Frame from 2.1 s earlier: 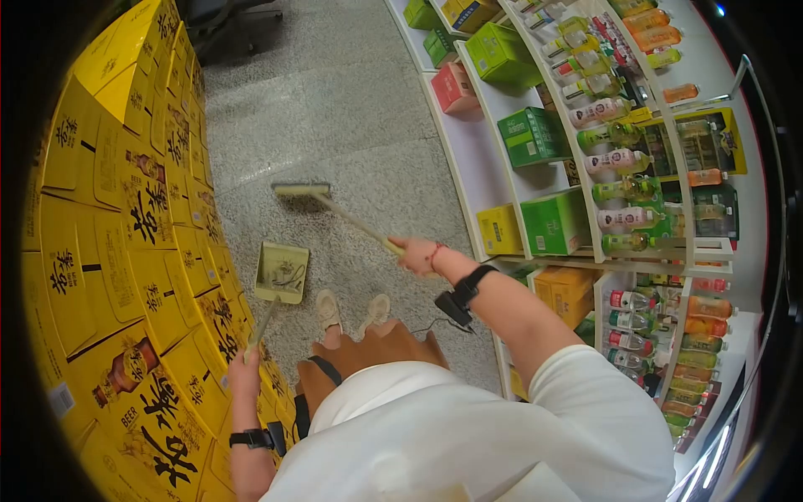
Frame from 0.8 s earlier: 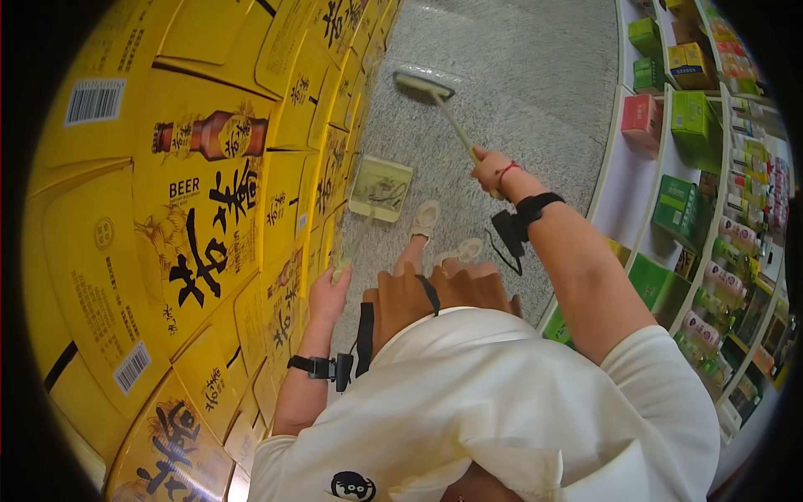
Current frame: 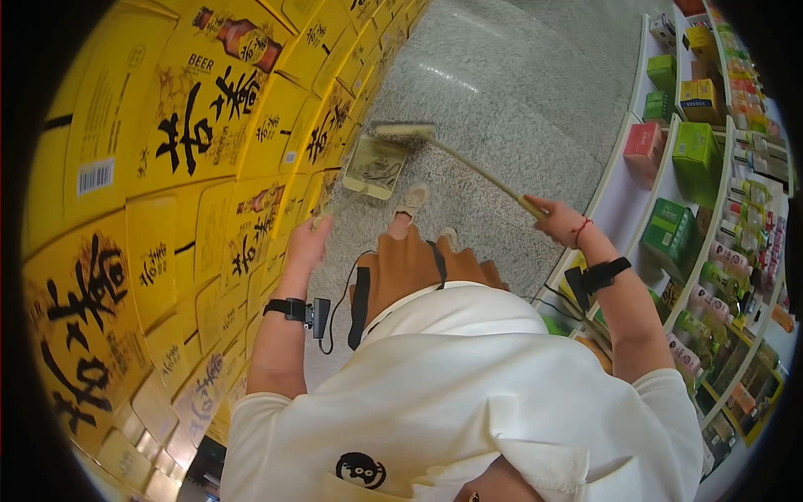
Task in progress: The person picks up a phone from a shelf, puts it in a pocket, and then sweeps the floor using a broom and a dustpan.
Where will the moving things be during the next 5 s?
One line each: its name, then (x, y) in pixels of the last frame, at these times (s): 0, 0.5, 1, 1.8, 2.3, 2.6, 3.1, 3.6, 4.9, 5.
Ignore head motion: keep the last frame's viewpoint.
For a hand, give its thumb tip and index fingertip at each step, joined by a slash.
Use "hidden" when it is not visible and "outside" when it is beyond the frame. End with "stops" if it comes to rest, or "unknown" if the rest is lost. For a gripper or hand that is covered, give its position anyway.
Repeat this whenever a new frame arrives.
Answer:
pale green long-handled broom: (427, 138) (440, 136) (388, 226) (361, 227) (319, 303) (322, 287) (313, 345) (361, 292) (451, 357) (439, 367)
pale green long-handled dustpan: (375, 168) (373, 237) (366, 257) (325, 314) (305, 338) (296, 352) (294, 352) (301, 353) (407, 357) (415, 357)
left hand: (328, 217)/(328, 229) (325, 290)/(331, 308) (315, 295)/(324, 313) (307, 355)/(315, 364) (302, 369)/(309, 373) (296, 379)/(304, 383) (298, 383)/(304, 386) (302, 391)/(299, 391) (378, 376)/(365, 365) (386, 375)/(372, 361)
right hand: (537, 230)/(525, 199) (478, 204)/(473, 186) (488, 271)/(469, 251) (421, 293)/(416, 266) (418, 349)/(408, 321) (388, 329)/(381, 304) (404, 377)/(393, 353) (398, 345)/(407, 318) (459, 408)/(467, 389) (461, 416)/(468, 396)

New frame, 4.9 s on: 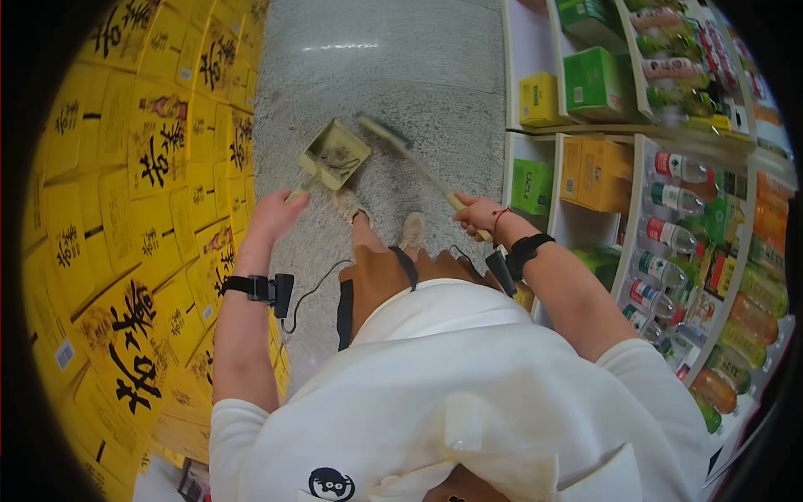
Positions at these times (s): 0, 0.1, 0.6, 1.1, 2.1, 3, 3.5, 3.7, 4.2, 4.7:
pale green long-handled broom: (400, 146) (387, 157) (493, 126) (527, 172) (538, 217) (524, 242) (502, 245) (467, 227) (495, 242) (359, 230)
pale green long-handled dustpan: (335, 156) (348, 155) (407, 152) (438, 165) (458, 193) (440, 210) (411, 223) (402, 223) (373, 226) (348, 233)
left hand: (306, 196)/(293, 204) (316, 190)/(301, 195) (364, 194)/(343, 200) (383, 208)/(363, 210) (401, 220)/(383, 232) (377, 228)/(359, 240) (341, 236)/(327, 249) (336, 240)/(321, 251) (314, 254)/(301, 251) (298, 264)/(286, 263)
right hand: (456, 218)/(456, 195) (466, 223)/(461, 198) (541, 226)/(539, 202) (536, 256)/(539, 243) (535, 311)/(538, 295) (511, 343)/(514, 329) (474, 302)/(479, 288) (462, 310)/(467, 292) (482, 302)/(488, 290) (401, 306)/(400, 285)

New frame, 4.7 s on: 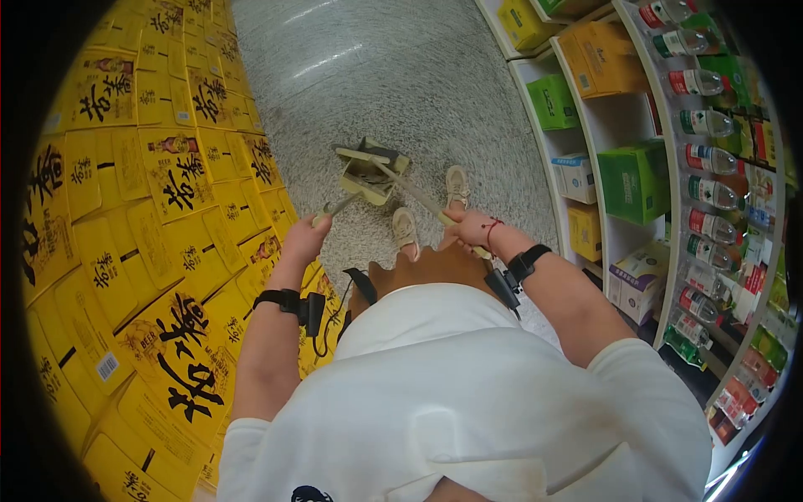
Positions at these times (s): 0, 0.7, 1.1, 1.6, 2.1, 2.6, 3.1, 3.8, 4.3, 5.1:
pale green long-handled broom: (383, 168) (401, 125) (344, 213) (360, 136) (340, 244) (312, 166) (345, 285) (333, 271) (370, 371) (384, 397)
pale green long-handled dustpan: (373, 174) (335, 192) (316, 216) (314, 256) (335, 283) (352, 310) (356, 319) (370, 364) (374, 400) (384, 417)
left hand: (330, 217)/(321, 226) (311, 248)/(303, 252) (313, 265)/(312, 267) (317, 312)/(321, 319) (343, 328)/(355, 337) (355, 371)/(375, 376) (360, 374)/(380, 377) (374, 409)/(390, 409) (382, 426)/(396, 426) (396, 439)/(408, 438)
right hand: (452, 231)/(446, 214) (458, 198)/(454, 178) (461, 239)/(452, 218) (424, 179)/(419, 159) (463, 228)/(450, 212) (387, 190)/(375, 178) (447, 242)/(415, 244) (410, 283)/(397, 273) (469, 355)/(444, 341) (455, 381)/(433, 371)

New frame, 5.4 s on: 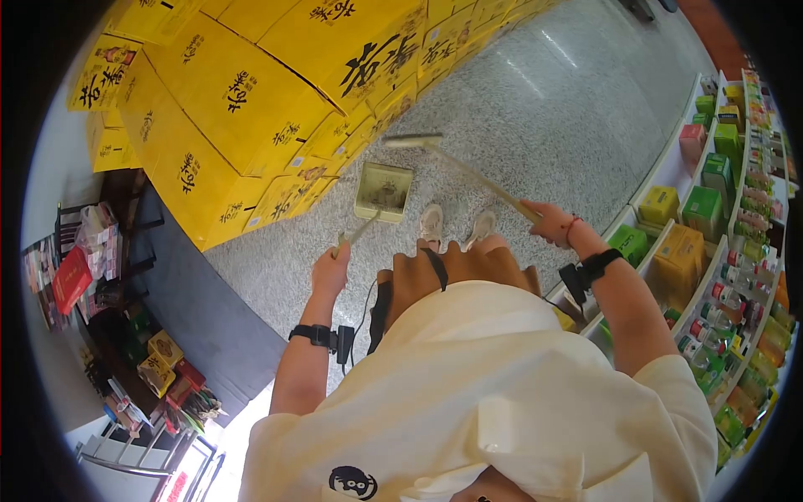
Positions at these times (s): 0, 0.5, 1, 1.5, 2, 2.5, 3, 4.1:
pale green long-handled broom: (428, 144) (434, 178) (524, 210) (584, 244) (562, 248) (587, 308) (594, 304) (569, 351)
pale green long-handled dustpan: (383, 192) (396, 199) (441, 213) (513, 209) (542, 222) (567, 281) (566, 289) (555, 313)
left hand: (347, 242)/(346, 264) (350, 244)/(349, 264) (383, 243)/(371, 259) (477, 212)/(451, 213) (508, 216)/(485, 219) (550, 265)/(528, 260) (542, 280)/(524, 271) (528, 309)/(510, 305)
right hand: (532, 233)/(521, 202) (503, 256)/(492, 227) (563, 314)/(563, 286) (566, 297)/(572, 288) (549, 357)/(555, 335) (545, 352)/(553, 337) (549, 387)/(559, 372) (519, 423)/(526, 413)

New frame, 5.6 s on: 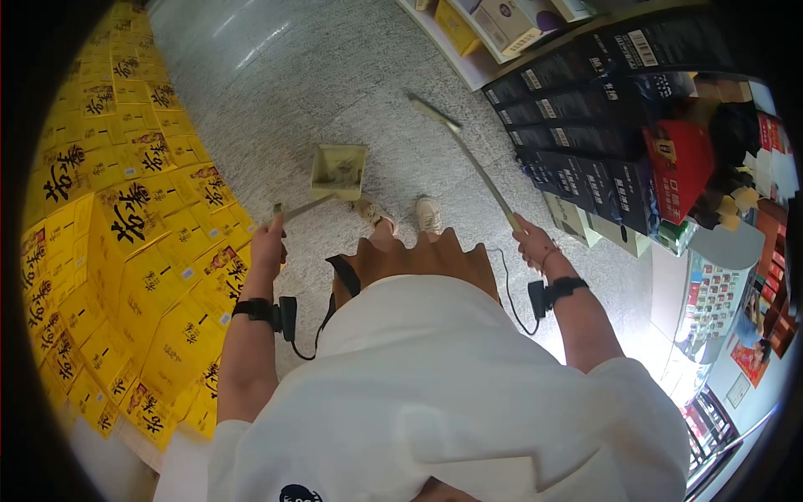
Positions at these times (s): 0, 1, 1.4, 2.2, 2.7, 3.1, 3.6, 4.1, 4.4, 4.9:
pale green long-handled broom: (448, 127) (446, 143) (428, 147) (304, 205) (301, 324) (258, 307) (277, 319) (280, 362) (279, 344) (302, 397)
pale green long-handled dustpan: (339, 172) (377, 214) (353, 247) (301, 322) (291, 351) (289, 363) (302, 375) (307, 384) (309, 389) (316, 416)
left hand: (279, 214)/(282, 233) (329, 254)/(334, 274) (321, 292)/(327, 307) (303, 354)/(313, 358) (298, 372)/(309, 371) (304, 388)/(316, 388) (317, 407)/(330, 408) (322, 411)/(337, 410) (326, 412)/(340, 410) (335, 429)/(344, 424)
right hand: (514, 236)/(514, 215) (527, 237)/(524, 216) (468, 214)/(464, 200) (402, 240)/(398, 212) (358, 331)/(351, 311) (329, 307)/(318, 282) (345, 320)/(333, 307) (327, 338)/(315, 326) (325, 332)/(317, 324) (334, 395)/(326, 378)

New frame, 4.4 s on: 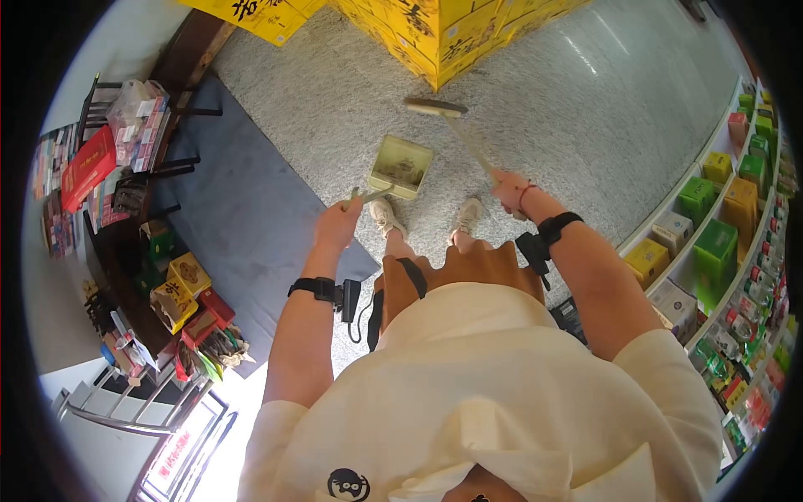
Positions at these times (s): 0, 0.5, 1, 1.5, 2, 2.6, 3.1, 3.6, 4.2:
pale green long-handled broom: (444, 114) (362, 150) (331, 127) (288, 128) (299, 66) (259, 27) (232, 41) (237, 9) (190, 35)
pale green long-handled dustpan: (400, 167) (323, 175) (267, 179) (261, 171) (254, 113) (236, 81) (189, 76) (191, 73) (171, 68)
left hand: (359, 198)/(357, 218) (308, 212)/(309, 222) (249, 213)/(255, 221) (246, 203)/(251, 214) (230, 139)/(236, 157) (213, 106)/(220, 122) (178, 92)/(183, 104) (173, 101)/(177, 114) (152, 95)/(158, 106)
right hand: (493, 194)/(486, 177) (454, 230)/(457, 207) (366, 188)/(370, 180) (360, 173)/(368, 155) (331, 112)/(334, 109) (296, 42)/(311, 35) (246, 70)/(259, 64) (244, 25)/(249, 26) (215, 32)/(225, 25)

